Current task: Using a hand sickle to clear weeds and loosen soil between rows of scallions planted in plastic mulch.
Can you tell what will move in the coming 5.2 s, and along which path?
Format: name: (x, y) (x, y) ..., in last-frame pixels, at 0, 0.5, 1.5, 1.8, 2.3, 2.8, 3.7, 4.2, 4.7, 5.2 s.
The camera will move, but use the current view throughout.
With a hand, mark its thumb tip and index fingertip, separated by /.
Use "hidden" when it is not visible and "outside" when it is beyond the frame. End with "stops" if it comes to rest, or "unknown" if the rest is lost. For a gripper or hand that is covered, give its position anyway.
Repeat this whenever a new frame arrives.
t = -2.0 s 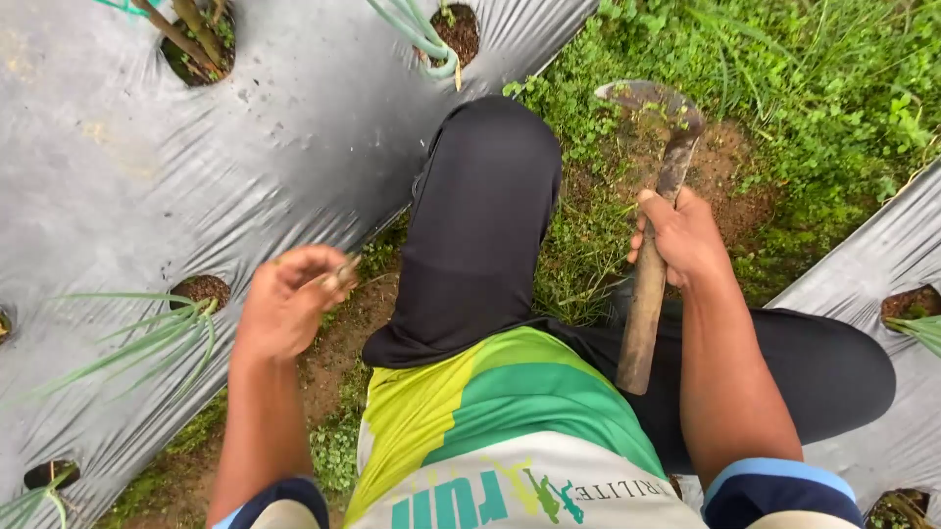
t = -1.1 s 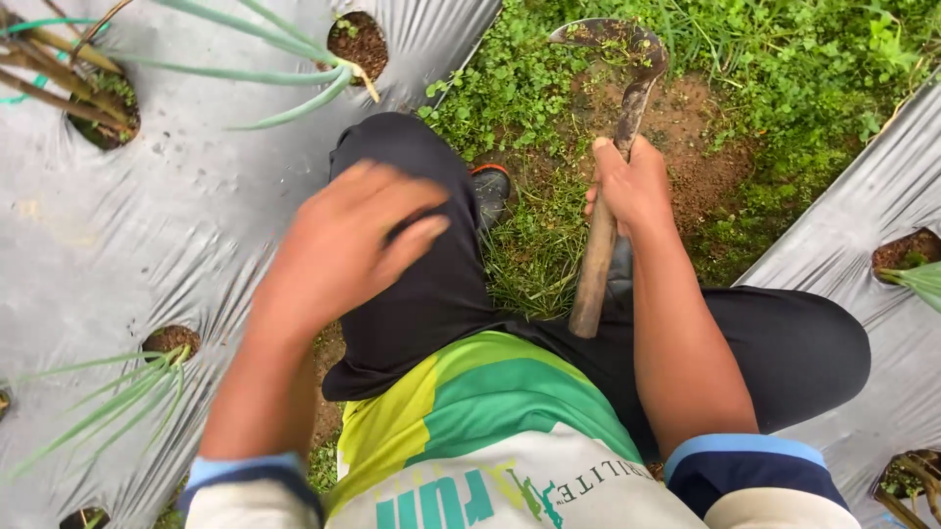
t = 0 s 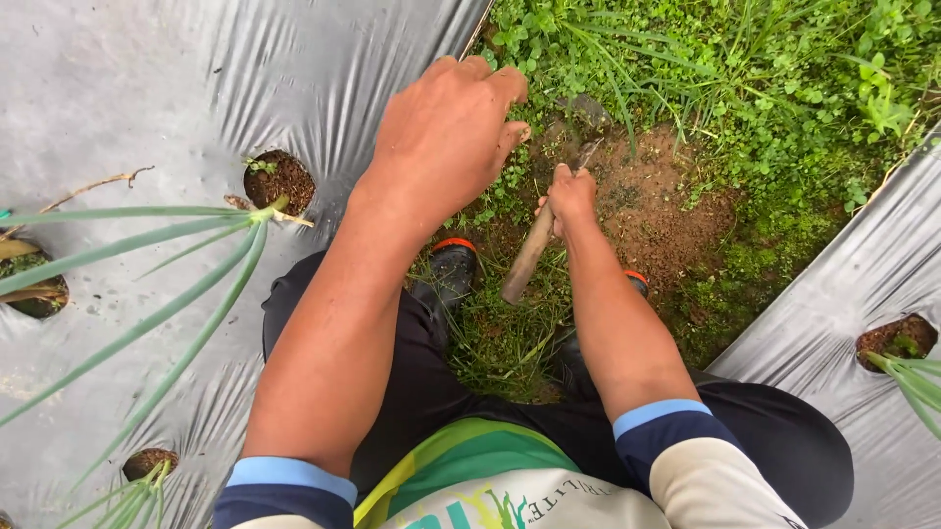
hand sickle with wooden handle: (570, 179) (558, 185) (572, 179) (559, 184) (565, 191) (553, 190) (563, 203) (573, 200) (582, 206) (581, 218)
left hand: (518, 131)/(502, 109) (516, 120)/(497, 100) (521, 124)/(506, 100) (515, 119)/(492, 101) (521, 126)/(499, 101) (525, 134)/(506, 99) (527, 141)/(513, 94) (526, 150)/(506, 106) (526, 155)/(506, 107) (526, 166)/(501, 120)
right hand: (561, 168)/(557, 176) (545, 177)/(544, 183) (561, 174)/(561, 177) (547, 179)/(546, 181) (551, 195)/(552, 193) (544, 204)/(545, 198) (554, 218)/(567, 203) (561, 214)/(565, 217) (567, 214)/(568, 214) (567, 233)/(568, 229)

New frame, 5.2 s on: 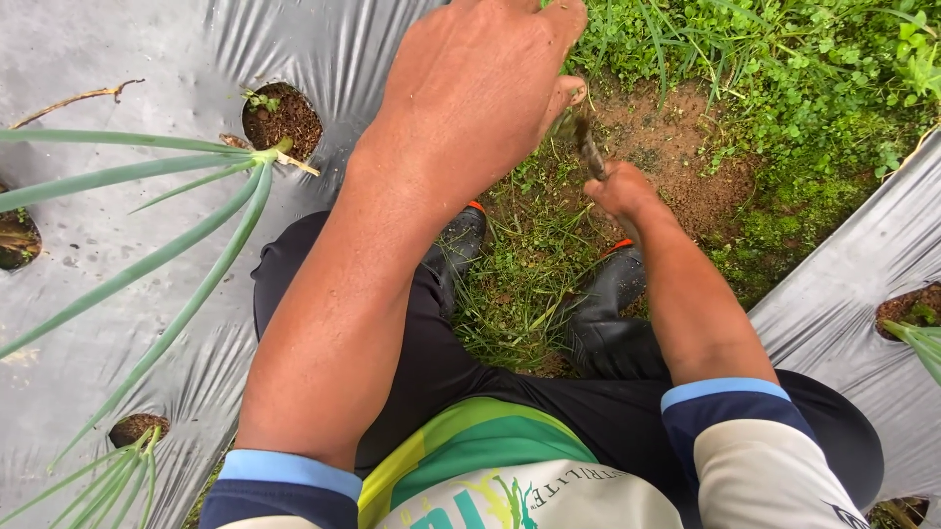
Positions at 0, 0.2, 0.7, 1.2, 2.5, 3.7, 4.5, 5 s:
hand sickle with wooden handle: (600, 173) (607, 176) (582, 144) (564, 152) (577, 155) (566, 169) (537, 180) (526, 189)
left hand: (573, 90)/(554, 27) (569, 84)/(555, 28) (558, 83)/(533, 41) (551, 80)/(533, 28) (552, 91)/(531, 46) (543, 107)/(523, 53) (523, 137)/(499, 83) (529, 139)/(500, 93)
right hand: (585, 189)/(585, 186) (593, 187)/(598, 184) (568, 142)/(569, 146) (552, 161)/(553, 165) (564, 157)/(567, 157) (548, 178)/(553, 167) (516, 186)/(519, 182) (507, 201)/(517, 186)

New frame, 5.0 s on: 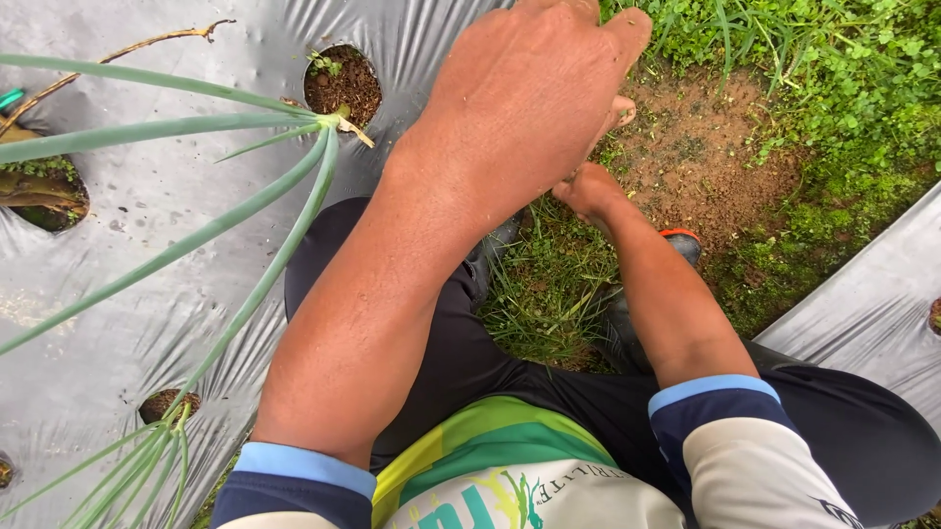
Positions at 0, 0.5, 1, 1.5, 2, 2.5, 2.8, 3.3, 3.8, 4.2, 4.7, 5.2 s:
hand sickle with wooden handle: (570, 176) (597, 171) (609, 194) (655, 186) (607, 221) (607, 218) (656, 177) (650, 149) (608, 120) (605, 118) (612, 129) (622, 141)
left hand: (619, 113)/(600, 61) (624, 119)/(608, 62) (647, 121)/(659, 49) (667, 113)/(682, 55) (674, 122)/(685, 65) (673, 116)/(687, 64) (652, 92)/(642, 47) (639, 36)/outside (626, 19)/outside (627, 17)/outside (635, 18)/outside (637, 21)/outside
right hand: (552, 188)/(559, 174) (589, 187)/(594, 194) (599, 210)/(617, 194) (638, 182)/(642, 184) (591, 216)/(596, 214) (592, 220)/(595, 216) (644, 175)/(646, 178) (640, 139)/(637, 146) (598, 109)/(592, 113) (595, 111)/(586, 116) (604, 117)/(596, 122) (620, 130)/(613, 131)

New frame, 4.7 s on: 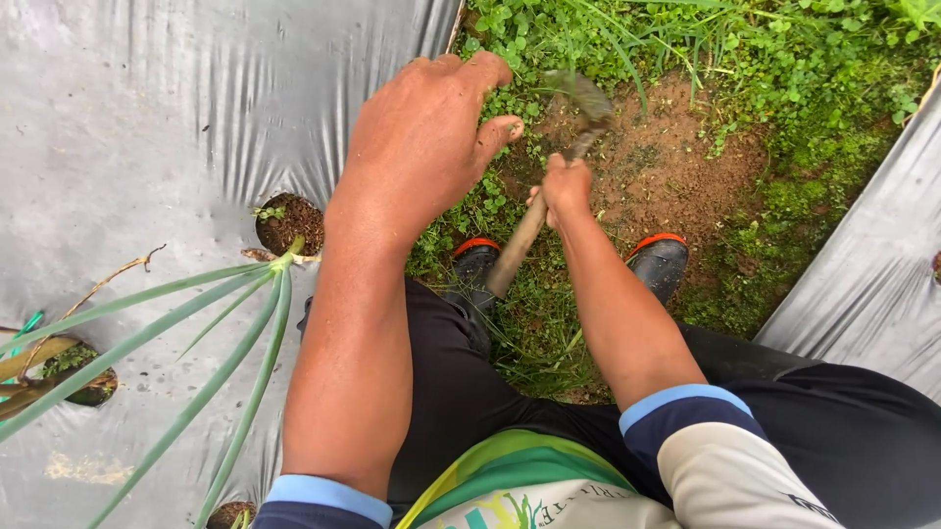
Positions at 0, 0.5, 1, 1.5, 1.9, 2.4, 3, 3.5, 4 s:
hand sickle with wooden handle: (566, 166) (583, 172) (569, 162) (565, 153) (564, 139) (594, 141) stops
left hand: (513, 124)/(504, 75) (517, 124)/(508, 76) (512, 130)/(505, 87) (507, 136)/(501, 94) (513, 134)/(508, 89) (523, 134)/(514, 86) (523, 137)/(512, 91) (531, 136)/(520, 87) (528, 133)/(519, 88)
right hand: (555, 158)/(550, 163) (575, 163)/(568, 166) (562, 153)/(556, 157) (567, 142)/(557, 143) (563, 129)/(552, 132) (583, 141)/(579, 143) (584, 141)/(582, 145) (579, 145)/(576, 148) (589, 131)/(587, 135)

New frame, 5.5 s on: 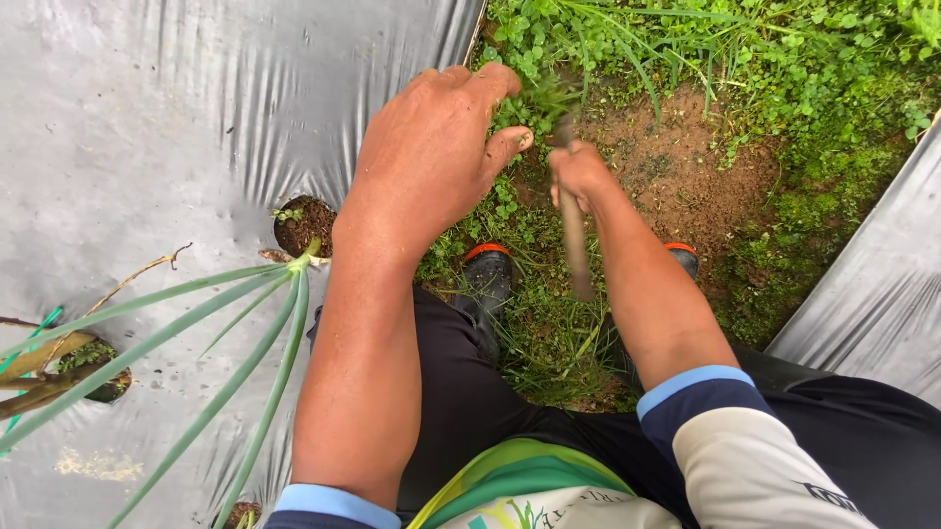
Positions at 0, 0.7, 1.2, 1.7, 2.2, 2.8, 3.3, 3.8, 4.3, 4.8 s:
hand sickle with wooden handle: (566, 159) (568, 182) (545, 219) (615, 189) (585, 158) stops
clump of leafy green weeds: hidden hidden hidden hidden hidden hidden (495, 88) (501, 96) (508, 131) (552, 163)
left hand: (522, 136)/(514, 87) (511, 152)/(492, 113) (507, 160)/(479, 127) (504, 160)/(490, 111) (482, 145)/(470, 103) (495, 155)/(485, 108) (497, 168)/(482, 127) (498, 168)/(488, 129) (497, 169)/(489, 124) (502, 163)/(492, 122)
right hand: (551, 164)/(551, 162) (558, 171)/(560, 170) (541, 222)/(542, 220) (598, 196)/(622, 193) (591, 133)/(615, 127) (568, 168)/(579, 171) (491, 98)/(538, 93) (485, 90)/(510, 104) (503, 137)/(510, 147) (555, 201)/(553, 193)

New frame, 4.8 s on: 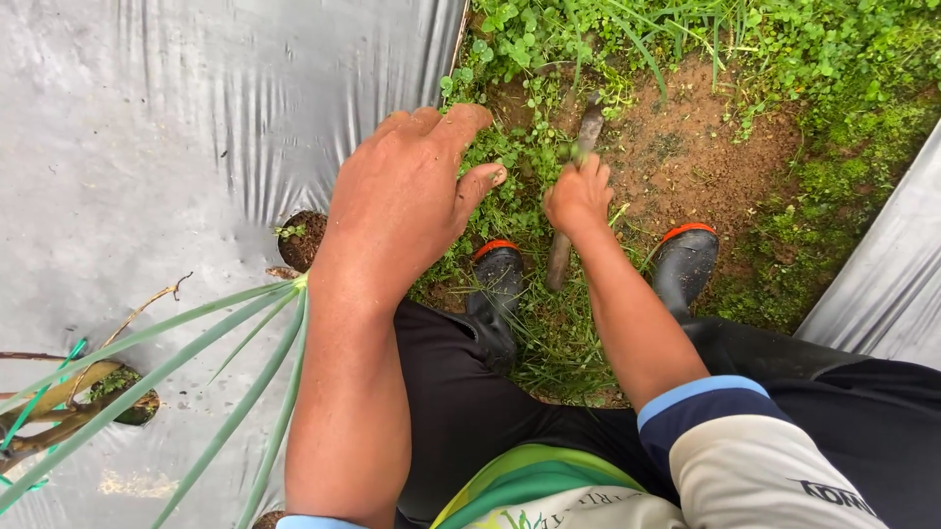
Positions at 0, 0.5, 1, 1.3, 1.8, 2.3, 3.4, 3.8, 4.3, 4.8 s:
hand sickle with wooden handle: (584, 147) (584, 147) (584, 147) (584, 147) (584, 147) (584, 147) (584, 158) (612, 176) (636, 205) (612, 236)
left hand: (494, 171)/(479, 131) (493, 176)/(480, 135) (490, 175)/(475, 136) (497, 173)/(480, 132) (482, 174)/(470, 124) (460, 130)/(437, 90) (454, 178)/(427, 142) (469, 202)/(441, 171) (465, 190)/(479, 190) (466, 149)/(482, 151)
right hand: (561, 195)/(559, 187) (505, 152)/(491, 145) (516, 152)/(509, 165) (548, 228)/(558, 233) (491, 120)/(496, 122) (498, 120)/(502, 96) (577, 152)/(583, 159) (603, 149)/(606, 156) (618, 199)/(639, 188) (595, 206)/(627, 231)

